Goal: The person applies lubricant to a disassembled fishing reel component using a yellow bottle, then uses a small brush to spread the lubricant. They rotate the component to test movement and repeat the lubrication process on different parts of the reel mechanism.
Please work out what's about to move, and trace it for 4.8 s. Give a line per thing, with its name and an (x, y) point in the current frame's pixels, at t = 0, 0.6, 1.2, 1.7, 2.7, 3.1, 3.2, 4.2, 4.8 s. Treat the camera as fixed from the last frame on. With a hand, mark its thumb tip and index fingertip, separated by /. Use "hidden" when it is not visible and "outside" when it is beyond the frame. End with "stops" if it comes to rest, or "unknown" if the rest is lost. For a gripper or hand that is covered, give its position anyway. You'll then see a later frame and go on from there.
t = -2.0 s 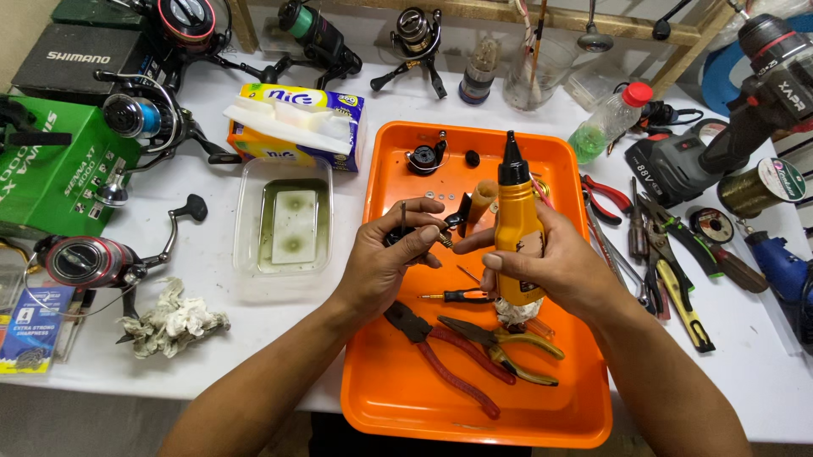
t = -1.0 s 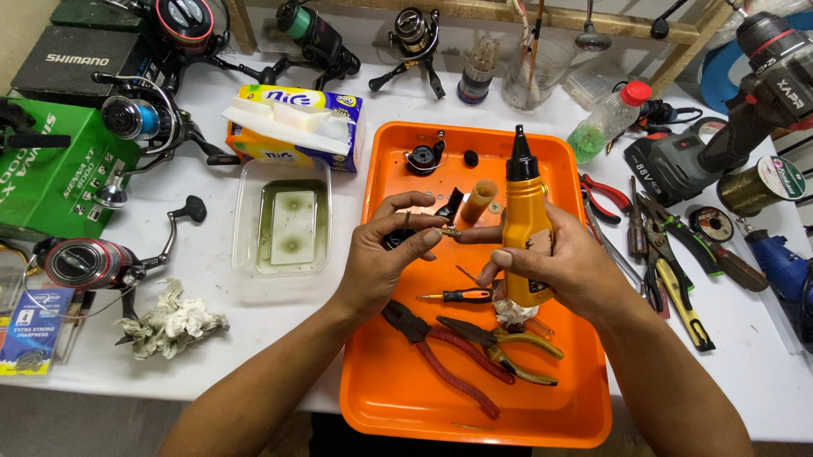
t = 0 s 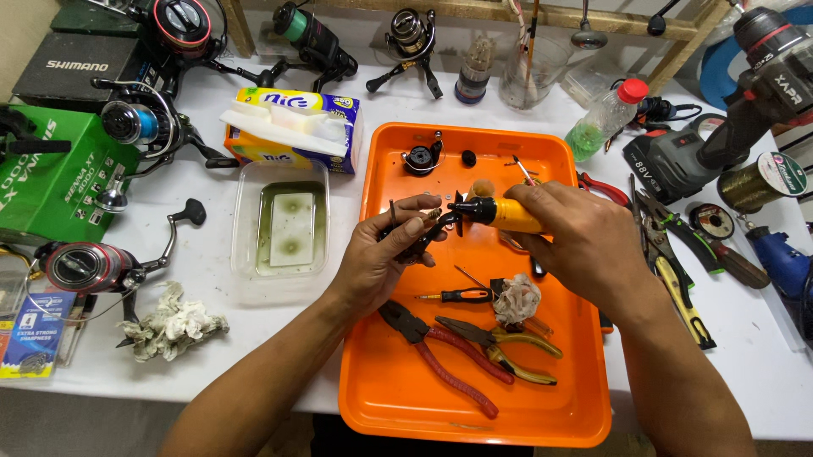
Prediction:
right hand: (505, 231)/(512, 196) (527, 226)/(518, 197) (533, 221)/(519, 196) (532, 222)/(518, 195) (536, 220)/(522, 195) (536, 220)/(521, 195) (538, 219)/(525, 195) (531, 217)/(528, 197) (531, 217)/(528, 197)

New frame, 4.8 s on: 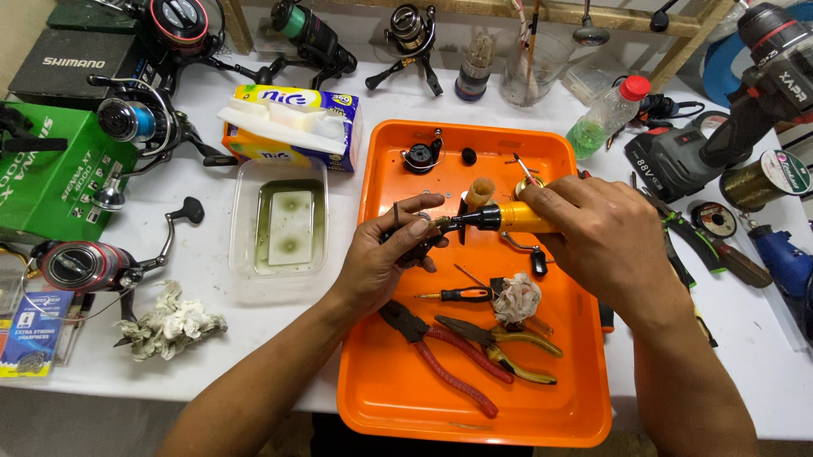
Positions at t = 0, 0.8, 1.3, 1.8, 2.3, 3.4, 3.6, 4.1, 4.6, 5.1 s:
yellow lubricant bottle with black nozzle: (516, 217) (515, 215) (501, 221) (497, 223) (563, 171) (523, 205) (568, 159) (572, 143) (562, 151) (549, 153)
black fishing reel body with shaft: (409, 245) (418, 263) (423, 269) (422, 270) (417, 267) (411, 256) (407, 255) (405, 251) stops
small brass pinion gear: (440, 223) (461, 258) (464, 267) (465, 270) (455, 261) (455, 251) (453, 249) (453, 245) stops
left hand: (422, 225)/(430, 237) (447, 252)/(455, 257) (455, 262)/(456, 273) (457, 267)/(455, 276) (440, 258)/(445, 266) (447, 258)/(445, 253) (447, 257)/(444, 246) (442, 250)/(441, 243) stops
right hand: (532, 216)/(529, 196) (527, 218)/(523, 194) (530, 216)/(517, 200) (526, 210)/(520, 203) (532, 202)/(566, 172) (523, 225)/(523, 187) (554, 173)/(571, 141) (559, 150)/(582, 130) (546, 160)/(569, 141) (540, 165)/(590, 135)

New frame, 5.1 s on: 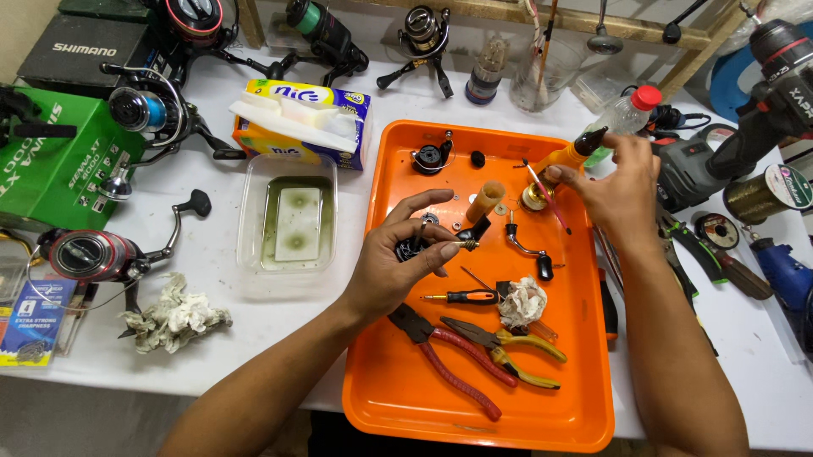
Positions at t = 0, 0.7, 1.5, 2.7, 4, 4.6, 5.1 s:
black fishing reel body with shaft: (414, 248) (414, 249) (429, 268) (438, 274) (438, 283) (435, 261) (434, 257)
small brass pinion gear: (465, 244) (465, 246) (478, 280) (500, 254) (485, 259) (481, 252) (479, 248)
left hand: (455, 249)/(457, 239) (457, 253)/(461, 243) (466, 278)/(477, 271) (458, 281)/(459, 235) (462, 293)/(464, 247) (466, 278)/(456, 236) (465, 271)/(461, 228)
right hand: (551, 170)/(601, 143) (574, 176)/(636, 140) (472, 273)/(472, 264) (511, 256)/(506, 251) (499, 248)/(494, 251) (493, 246)/(497, 252) (489, 252)/(489, 251)

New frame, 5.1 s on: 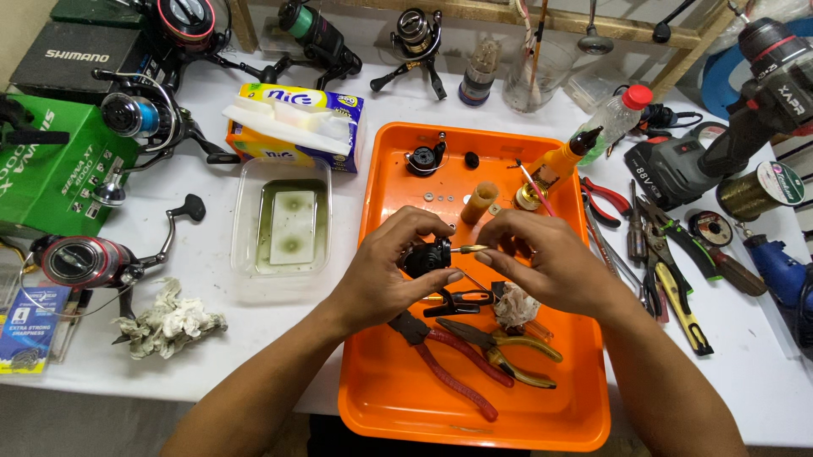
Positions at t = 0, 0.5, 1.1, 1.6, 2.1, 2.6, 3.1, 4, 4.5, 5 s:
black fishing reel body with shaft: (427, 259) (428, 258) (427, 257) (428, 258) (429, 260) (429, 260) (429, 261) (403, 236) (397, 231) (401, 237)
small brass pinion gear: (471, 249) (462, 251) (472, 247) (465, 248) (462, 252) (463, 252) (465, 252) (437, 222) (426, 218) (432, 226)
left hand: (458, 272)/(453, 230) (458, 272)/(455, 231) (457, 269)/(451, 227) (460, 268)/(453, 229) (461, 271)/(455, 231) (460, 271)/(455, 231) (460, 272)/(455, 233) (431, 235)/(426, 209) (421, 227)/(415, 199) (426, 241)/(423, 210)
right hand: (481, 253)/(482, 252) (475, 249)/(477, 255) (480, 253)/(479, 245) (476, 249)/(476, 245) (475, 243)/(473, 253) (478, 246)/(478, 253) (476, 253)/(477, 252) (612, 168)/(569, 204) (546, 207)/(558, 195) (552, 208)/(555, 196)

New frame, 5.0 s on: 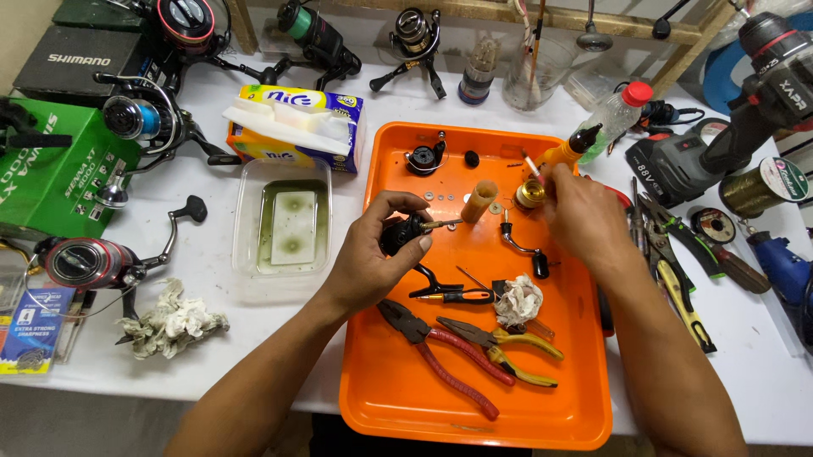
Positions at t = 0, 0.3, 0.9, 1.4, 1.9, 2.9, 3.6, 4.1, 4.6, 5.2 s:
black fishing reel body with shaft: (401, 236) (409, 241) (418, 255) (425, 263) stops
small brass pinion gear: (433, 225) (441, 229) (448, 249) (453, 263) stops
small pink-handled brush: (542, 184) (548, 179) (543, 236) (511, 236) (509, 235) (518, 233) (517, 236) (518, 237) (512, 242) (513, 245)
left hand: (427, 240)/(423, 209) (437, 249)/(431, 212) (451, 268)/(444, 228) (455, 267)/(452, 232) stops
right hand: (553, 206)/(556, 195) (550, 212)/(537, 187) (538, 239)/(518, 237) (501, 236)/(484, 241) (503, 232)/(488, 238) (511, 231)/(494, 238) (511, 232)/(492, 241) (514, 232)/(493, 238) (507, 241)/(489, 244) (512, 243)/(487, 247)

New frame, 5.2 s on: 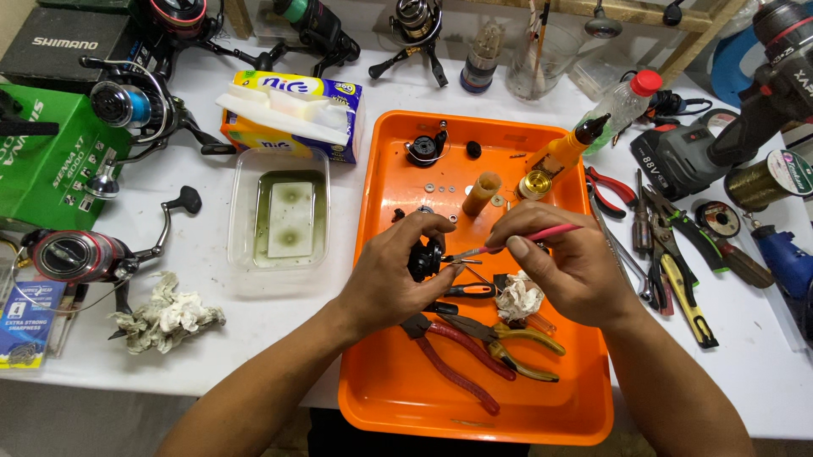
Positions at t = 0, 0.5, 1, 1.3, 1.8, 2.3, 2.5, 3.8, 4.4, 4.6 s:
black fishing reel body with shaft: (424, 260) (424, 260) (425, 260) (425, 261) (428, 263) (435, 267) (438, 272) stops
small pink-handled brush: (516, 240) (516, 237) (517, 239) (515, 240) (530, 236) (538, 230) (538, 234) stops
left hand: (454, 262)/(453, 222) (460, 266)/(454, 225) (458, 262)/(454, 228) (455, 264)/(454, 229) (462, 270)/(458, 231) (467, 281)/(466, 230) (467, 280)/(473, 238) (465, 273)/(474, 241) (465, 275)/(472, 234) (464, 274)/(471, 234)
right hand: (515, 238)/(489, 242) (519, 233)/(493, 234) (520, 236)/(491, 238) (513, 238)/(488, 242) (529, 232)/(505, 237) (542, 225)/(516, 232) (542, 229)/(516, 238) (543, 233)/(515, 245) stops

